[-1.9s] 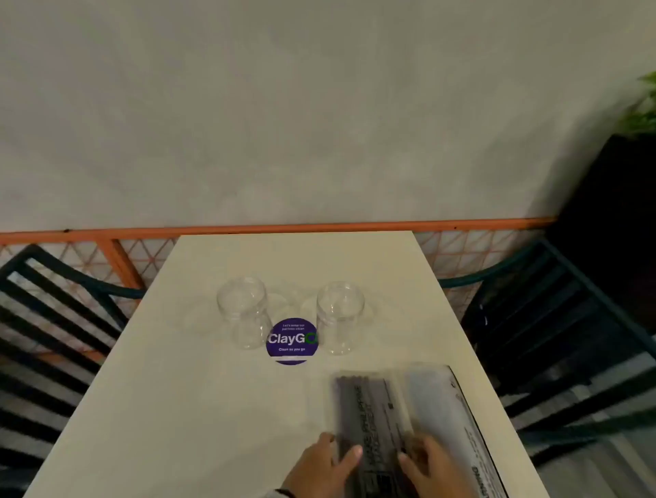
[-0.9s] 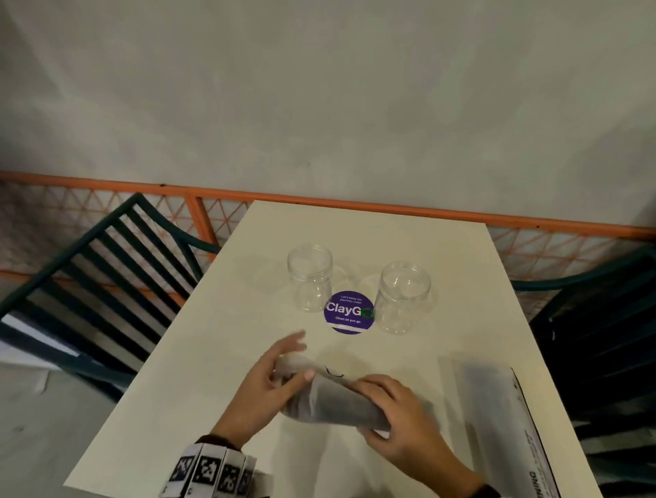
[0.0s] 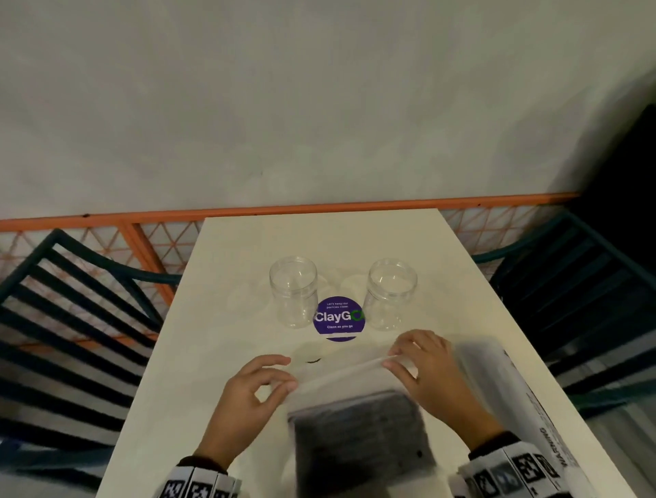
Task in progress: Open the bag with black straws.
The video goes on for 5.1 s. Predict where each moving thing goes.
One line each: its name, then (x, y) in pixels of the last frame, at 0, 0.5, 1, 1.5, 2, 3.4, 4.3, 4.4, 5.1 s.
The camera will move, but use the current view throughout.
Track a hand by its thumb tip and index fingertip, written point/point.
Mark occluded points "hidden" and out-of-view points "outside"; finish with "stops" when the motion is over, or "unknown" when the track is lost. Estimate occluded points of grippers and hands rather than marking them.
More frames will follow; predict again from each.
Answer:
frosted plastic bag with printed logo: (354, 421) (353, 417) (372, 408) (359, 397) (371, 419) (337, 405) (345, 404) (350, 397) (341, 381)
bundle of black straws: (359, 444) (356, 437) (387, 428) (363, 426) (352, 440) (345, 433) (350, 441) (352, 441) (346, 432)
left hand: (297, 387)/(297, 385) (290, 364)/(298, 364) (413, 362)/(409, 364) (277, 371)/(278, 353) (291, 380)/(295, 374) (237, 365)/(248, 365) (290, 368)/(287, 379) (312, 359)/(307, 372) (284, 358)/(292, 359)
right hand: (386, 361)/(390, 362) (418, 367)/(417, 367) (416, 364)/(420, 360) (430, 337)/(433, 335) (286, 366)/(280, 354) (412, 356)/(406, 356) (384, 362)/(396, 352) (382, 349)/(390, 340) (375, 339)/(373, 325)

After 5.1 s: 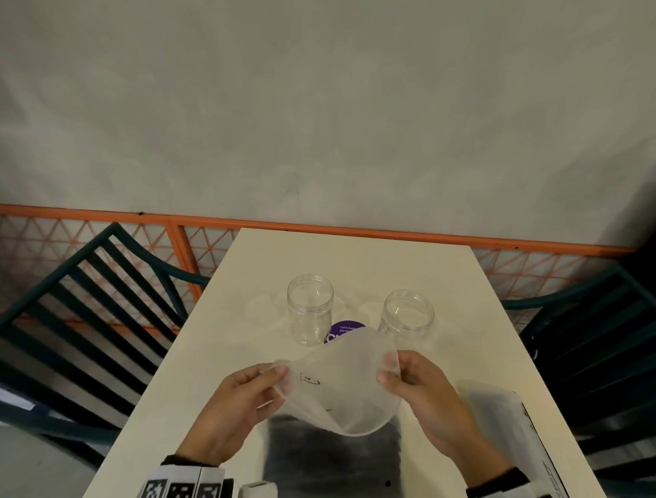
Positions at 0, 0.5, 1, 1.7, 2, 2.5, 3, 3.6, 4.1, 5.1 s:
frosted plastic bag with printed logo: (336, 406) (328, 375) (333, 391) (338, 412) (345, 402) (342, 403) (345, 418) (345, 413) (345, 410) (350, 417)
bundle of black straws: (333, 459) (323, 392) (333, 424) (343, 412) (344, 394) (354, 400) (348, 401) (345, 413) (345, 396) (351, 411)
left hand: (284, 371)/(292, 374) (267, 362)/(271, 353) (295, 376)/(288, 357) (290, 381)/(310, 388) (278, 381)/(300, 377) (296, 419)/(276, 391) (293, 405)/(305, 408) (312, 413)/(305, 404) (293, 403)/(291, 419) (299, 421)/(276, 430)
right hand: (377, 369)/(378, 354) (405, 341)/(392, 332) (385, 356)/(386, 341) (386, 380)/(372, 378) (405, 376)/(378, 371) (409, 371)/(409, 371) (393, 394)/(401, 378) (405, 408)/(408, 385) (399, 388)/(407, 407) (414, 388)/(404, 399)

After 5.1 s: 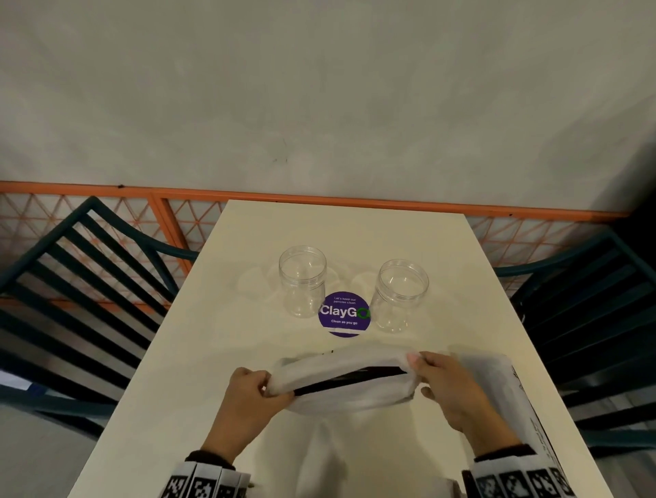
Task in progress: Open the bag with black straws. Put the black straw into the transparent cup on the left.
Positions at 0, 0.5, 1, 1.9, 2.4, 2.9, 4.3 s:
frosted plastic bag with printed logo: (345, 385) (341, 394) (330, 393) (334, 396) (352, 383) (347, 371) (328, 371)
bundle of black straws: (346, 379) (335, 382) (331, 374) (331, 370) (334, 376) (337, 368) (358, 351)
left hand: (295, 390)/(272, 400) (283, 368)/(276, 370) (278, 377)/(291, 343) (325, 377)/(335, 350) (295, 351)/(306, 341) (299, 357)/(293, 344) (301, 343)/(298, 359)
right hand: (408, 355)/(399, 366) (386, 373)/(391, 363) (380, 387)/(362, 357) (315, 381)/(309, 368) (350, 373)/(347, 340) (365, 368)/(364, 354) (347, 369)/(356, 323)

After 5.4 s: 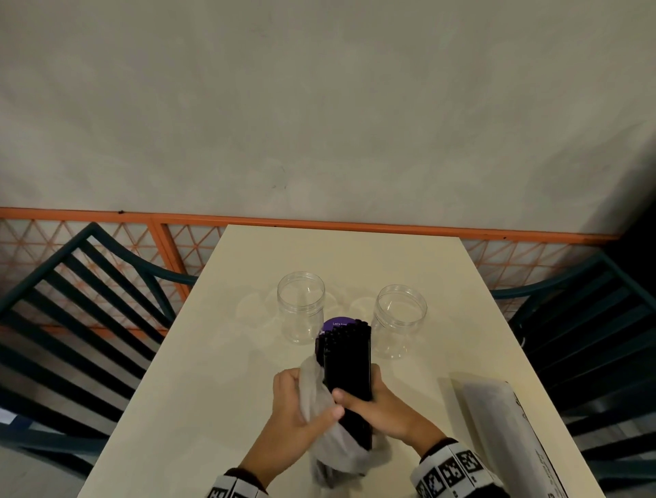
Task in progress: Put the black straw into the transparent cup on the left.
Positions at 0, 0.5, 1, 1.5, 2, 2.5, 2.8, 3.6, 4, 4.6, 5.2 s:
frosted plastic bag with printed logo: (328, 431) (322, 435) (336, 411) (331, 397) (328, 394) (327, 393) (333, 394) (341, 418) (340, 408) (363, 244) (344, 218)
bundle of black straws: (346, 380) (327, 378) (332, 359) (323, 350) (323, 349) (318, 349) (334, 353) (313, 346) (322, 358) (334, 260) (323, 263)
left hand: (344, 406)/(317, 379) (310, 385)/(289, 364) (338, 402)/(314, 386) (334, 400)/(322, 411) (339, 409)/(334, 413) (329, 405)/(323, 414) (342, 416)/(337, 426) (343, 354)/(335, 340) (335, 340)/(338, 329) (290, 252)/(263, 224) (327, 286)/(290, 269)
right hand: (330, 391)/(350, 367) (341, 464)/(356, 356) (366, 395)/(354, 359) (337, 415)/(348, 372) (343, 408)/(351, 366) (337, 418)/(342, 370) (358, 402)/(354, 395) (350, 412)/(346, 410) (350, 400)/(343, 388) (369, 245)/(360, 237) (325, 251)/(318, 245)

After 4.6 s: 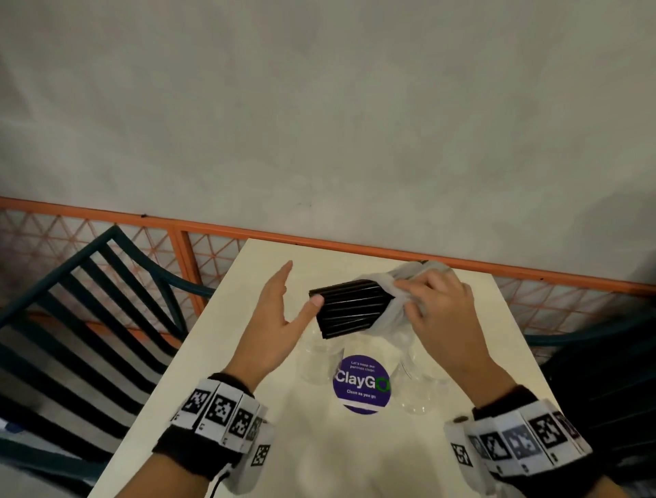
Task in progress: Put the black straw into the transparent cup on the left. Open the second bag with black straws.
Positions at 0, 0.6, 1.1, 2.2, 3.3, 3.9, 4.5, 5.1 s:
frosted plastic bag with printed logo: (402, 293) (366, 239) (347, 235) (409, 288) outside outside outside outside
bundle of black straws: (364, 303) (348, 297) (344, 296) (332, 323) stops
left hand: (321, 298)/(291, 259) (353, 329)/(312, 302) (351, 333)/(312, 308) (343, 332)/(353, 343) outside outside outside outside
right hand: (409, 296)/(398, 283) (356, 292)/(348, 284) (334, 305)/(331, 301) (419, 329)/(432, 275) outside outside outside/(316, 482) outside/(320, 490)

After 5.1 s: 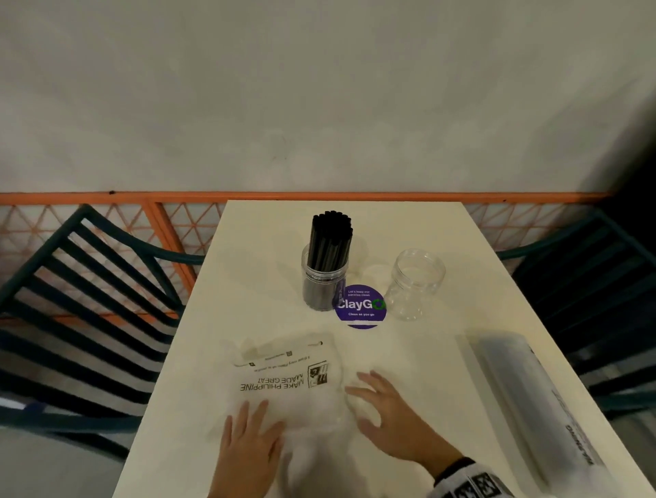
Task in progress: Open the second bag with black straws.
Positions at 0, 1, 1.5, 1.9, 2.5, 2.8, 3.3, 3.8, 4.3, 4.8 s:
frosted plastic bag with printed logo: (290, 385) (394, 382) stops
black-zippered frosted bag of straws: (533, 406) (518, 413) (509, 424) (493, 403) (540, 414) (526, 400) (538, 398) (531, 401) (524, 386) (536, 373)
left hand: (280, 432)/(282, 450) (423, 370)/(419, 359) (390, 358)/(392, 361) (369, 330)/(365, 328) (550, 337)/(541, 337) (496, 335)/(492, 333) (404, 317)/(409, 312) (484, 343)/(497, 343) (412, 342)/(429, 300) (462, 321)/(448, 295)
right hand: (356, 415)/(342, 383) (498, 447)/(479, 396) (496, 367)/(484, 367) (532, 358)/(523, 349) (537, 340)/(534, 336) (562, 327)/(563, 329) (576, 321)/(571, 323) (550, 332)/(554, 333) (570, 312)/(573, 305) (531, 320)/(499, 315)

